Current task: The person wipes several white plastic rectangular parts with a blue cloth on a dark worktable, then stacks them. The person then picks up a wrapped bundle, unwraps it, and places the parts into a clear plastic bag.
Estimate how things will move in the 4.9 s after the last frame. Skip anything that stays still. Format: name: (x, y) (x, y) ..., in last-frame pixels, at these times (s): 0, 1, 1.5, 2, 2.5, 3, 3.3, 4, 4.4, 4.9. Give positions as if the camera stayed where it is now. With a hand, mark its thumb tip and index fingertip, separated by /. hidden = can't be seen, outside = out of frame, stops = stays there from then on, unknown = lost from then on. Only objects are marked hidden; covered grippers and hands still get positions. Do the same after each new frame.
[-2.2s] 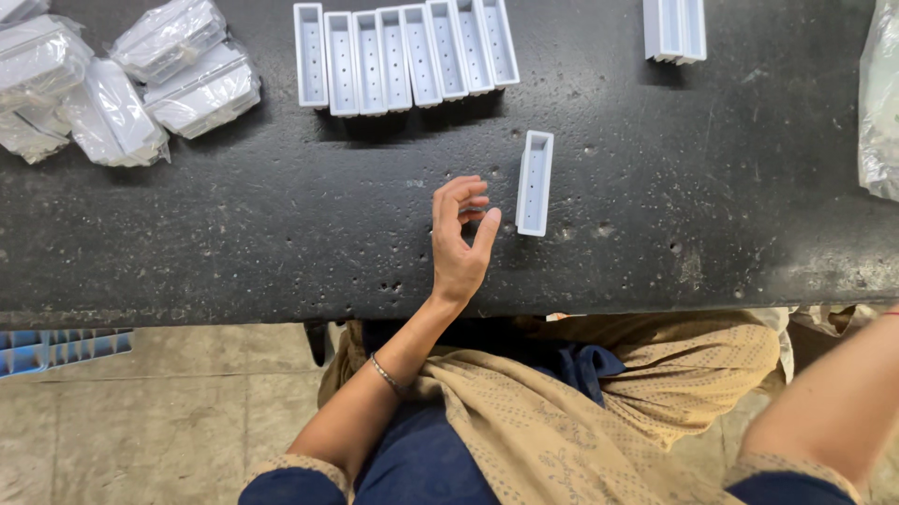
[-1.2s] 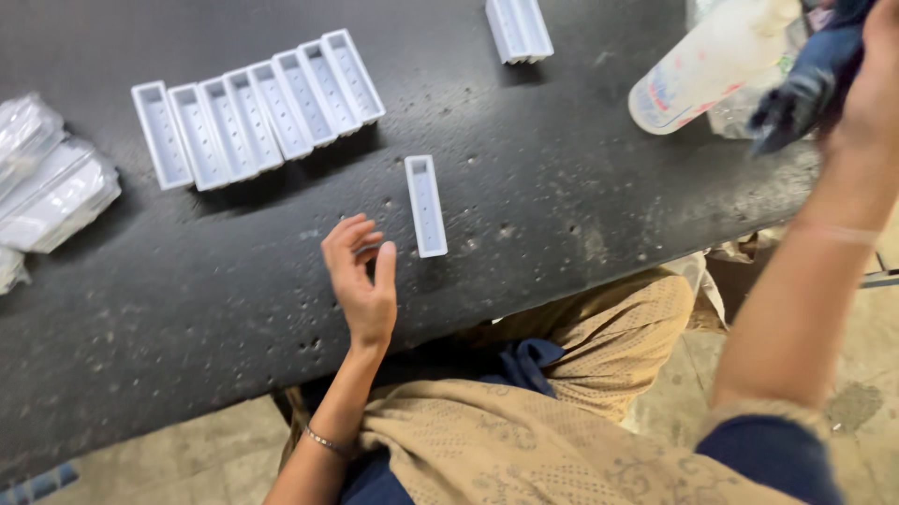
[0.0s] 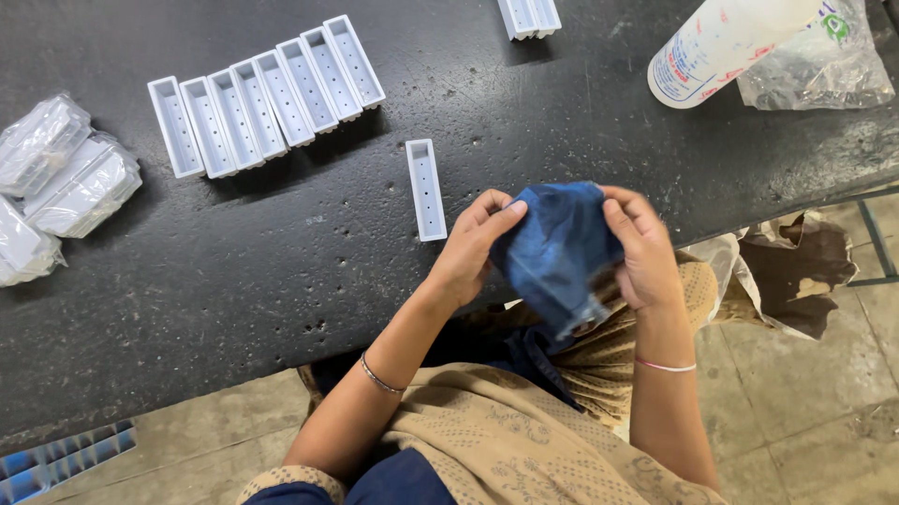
blue cloth: (559, 250) (559, 256) (562, 248) (511, 203) (467, 178) (439, 215) (444, 202) (450, 175) (416, 224) (455, 207)
left hand: (518, 206)/(517, 215) (549, 238)/(536, 222) (555, 258)/(544, 216) (452, 231)/(408, 196) (420, 235)/(380, 193) (421, 236)/(378, 188) (423, 236)/(379, 188) (424, 232)/(370, 181) (422, 227)/(357, 178) (425, 231)/(365, 177)
right hand: (613, 202)/(603, 189) (605, 215)/(578, 213) (580, 211)/(558, 202) (503, 179)/(508, 154) (468, 177)/(453, 145) (460, 218)/(427, 192) (457, 209)/(429, 174) (461, 187)/(434, 157) (441, 229)/(396, 220) (469, 209)/(437, 191)

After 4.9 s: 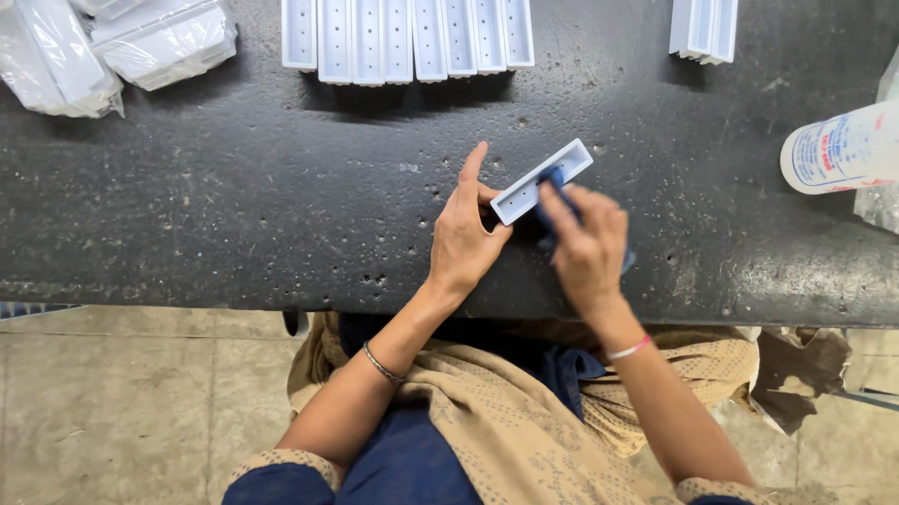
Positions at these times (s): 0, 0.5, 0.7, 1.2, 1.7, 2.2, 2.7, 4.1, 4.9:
blue cloth: (553, 208) (594, 172) (614, 204) (657, 237) (654, 233) (649, 237) (652, 235) (595, 197) (544, 206)
white rectangular plastic part: (541, 181) (542, 182) (541, 179) (544, 180) (572, 31) (545, 7) stops
white rectangular plastic part: (692, 25) (692, 25) (692, 25) (692, 25) (692, 25) (692, 25) (654, 73) (588, 165) (579, 162)
left hand: (508, 219)/(476, 142) (506, 218)/(484, 147) (508, 216)/(485, 148) (495, 226)/(505, 203) (551, 79)/(555, 70) (630, 57)/(687, 9) (620, 121)/(617, 95) (544, 208)/(542, 144) (522, 191)/(526, 151)
right hand: (564, 214)/(544, 185) (602, 183)/(582, 143) (629, 210)/(611, 172) (668, 212)/(677, 194) (668, 211)/(677, 193) (664, 211)/(675, 195) (667, 211)/(678, 196) (610, 197)/(606, 152) (541, 231)/(533, 201)

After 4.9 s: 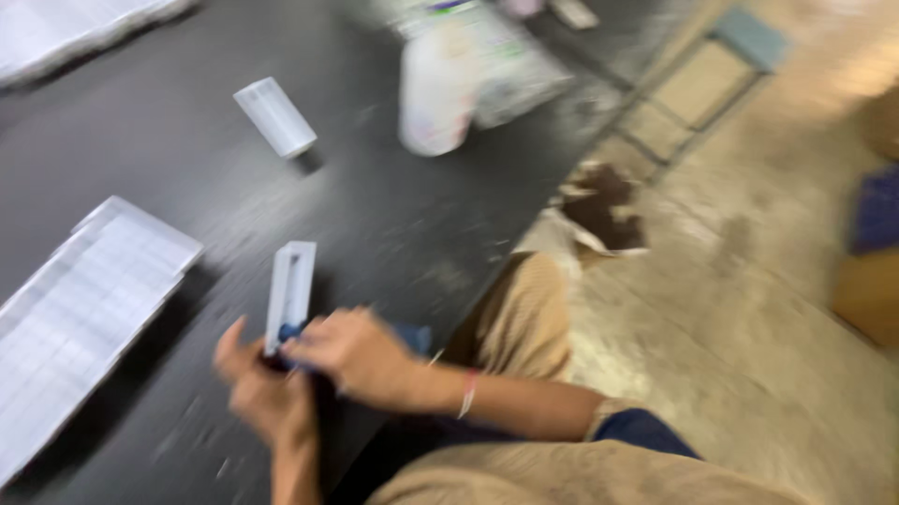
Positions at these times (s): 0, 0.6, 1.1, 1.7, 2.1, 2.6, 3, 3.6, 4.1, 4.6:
blue cloth: (302, 344) (309, 251) (302, 337) (333, 259) (331, 251) (304, 339) (337, 258) (380, 255) (420, 248) (418, 247)
white rectangular plastic part: (289, 295) (287, 301) (287, 298) (290, 303) (292, 301) (290, 302) (293, 302) (292, 294) (294, 285) (179, 209)
left hand: (289, 342)/(250, 324) (311, 332)/(238, 312) (299, 326)/(215, 312) (314, 330)/(224, 308) (315, 329)/(229, 305) (301, 324)/(223, 308) (318, 331)/(231, 303) (315, 329)/(235, 304) (314, 329)/(299, 324) (232, 219)/(212, 213)
right hand: (321, 360)/(291, 349) (325, 257)/(290, 240) (331, 329)/(276, 342) (352, 258)/(307, 248) (345, 248)/(303, 237) (332, 338)/(281, 338) (356, 257)/(312, 246) (394, 247)/(354, 239) (412, 229)/(401, 214) (411, 227)/(400, 213)

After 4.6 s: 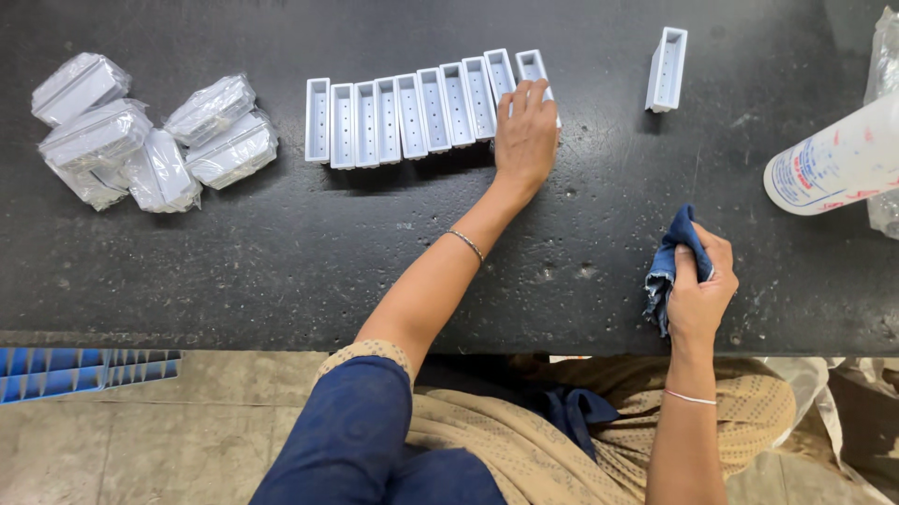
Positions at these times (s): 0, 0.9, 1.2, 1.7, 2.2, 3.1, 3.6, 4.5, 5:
blue cloth: (670, 267) (634, 205) (682, 124) (649, 166) (594, 299) (567, 213) (554, 281) (560, 350) (593, 286)
white rectangular plastic part: (667, 69) (667, 69) (669, 69) (645, 100) (538, 240) (547, 237) (545, 238) (540, 221) (522, 239)
left hand: (554, 123)/(547, 109) (562, 177)/(557, 157) (555, 166)/(555, 155) (541, 151)/(541, 145) (559, 180)/(543, 181) (559, 177)/(556, 182) (560, 179)/(552, 186) (529, 169)/(519, 176) (543, 265)/(546, 213)
right hand: (683, 246)/(687, 226) (646, 183)/(653, 158) (689, 114)/(686, 89) (641, 145)/(649, 131) (575, 282)/(586, 257) (576, 226)/(563, 190) (577, 291)/(546, 251) (568, 339)/(553, 301) (606, 274)/(594, 237)

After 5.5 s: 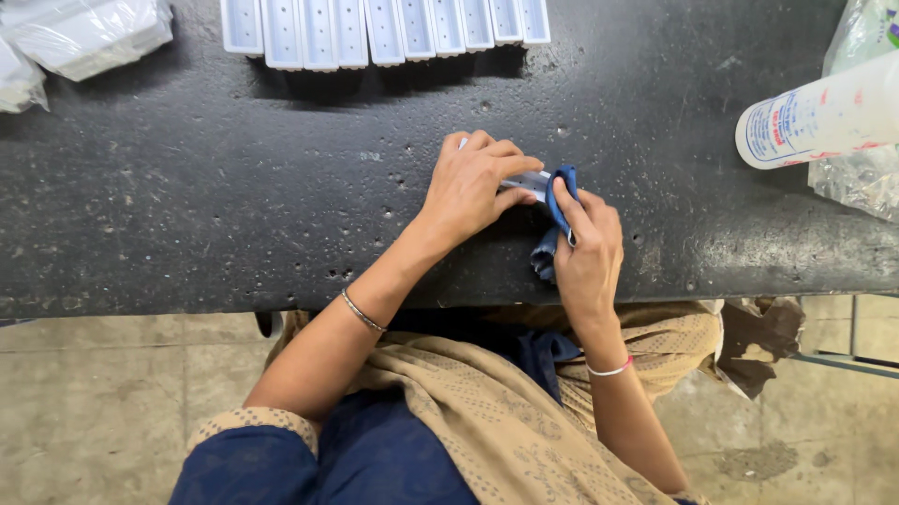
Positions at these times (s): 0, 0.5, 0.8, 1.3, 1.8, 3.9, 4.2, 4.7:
blue cloth: (555, 224) (566, 261) (545, 221) (510, 222) (577, 277) (675, 221) stops
white rectangular plastic part: (514, 175) (493, 204) (491, 201) (495, 189) (490, 188) (494, 186) (496, 182) outside
left hand: (530, 198)/(538, 165) (516, 170)/(487, 125) (485, 170)/(470, 144) (489, 146)/(486, 129) (468, 176)/(443, 142) unknown
right hand: (568, 227)/(559, 182) (577, 251)/(575, 212) (557, 206)/(545, 165) (522, 231)/(500, 193) (587, 264)/(581, 224) (547, 210)/(560, 175) (508, 207)/(521, 160) (589, 17)/outside

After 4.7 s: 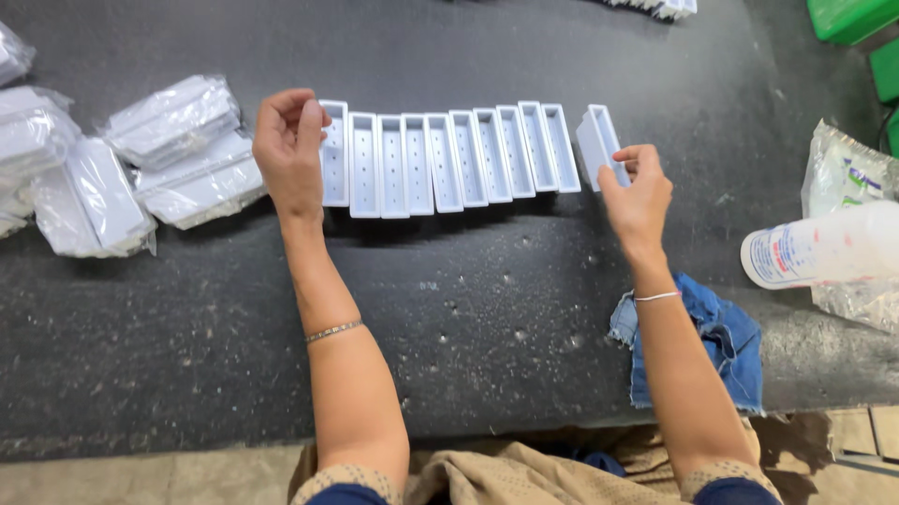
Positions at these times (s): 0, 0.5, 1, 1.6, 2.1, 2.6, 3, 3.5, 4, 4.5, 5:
white rectangular plastic part: (538, 146) (538, 146) (535, 146) (541, 53) outside outside outside stops
white rectangular plastic part: (560, 147) (560, 147) (556, 147) (564, 58) outside outside outside stops
white rectangular plastic part: (604, 147) (580, 149) (579, 143) (586, 57) outside outside outside stops
bunch of three white plastic parts: (490, 154) (490, 154) (490, 154) (490, 154) (490, 154) (490, 154) (490, 154) (497, 159) (505, 153) (605, 102) (626, 50)
left hand: (312, 106)/(310, 97) (321, 108)/(316, 99) (321, 110)/(316, 101) (322, 112)/(317, 105) (325, 117)/(318, 108) (336, 120)/(321, 102) (347, 119)/(328, 99) (354, 120)/(336, 103) (354, 120)/(336, 103) (352, 124)/(334, 105) (349, 127)/(331, 108)
right hand: (607, 167)/(623, 154) (572, 166)/(588, 146) (539, 190)/(536, 156) (548, 100)/(541, 69) (545, 29)/outside (543, 3)/outside (480, 193)/(477, 159) (477, 217)/(470, 173) (490, 203)/(487, 162) (574, 142)/(587, 109) (600, 85)/(611, 56)

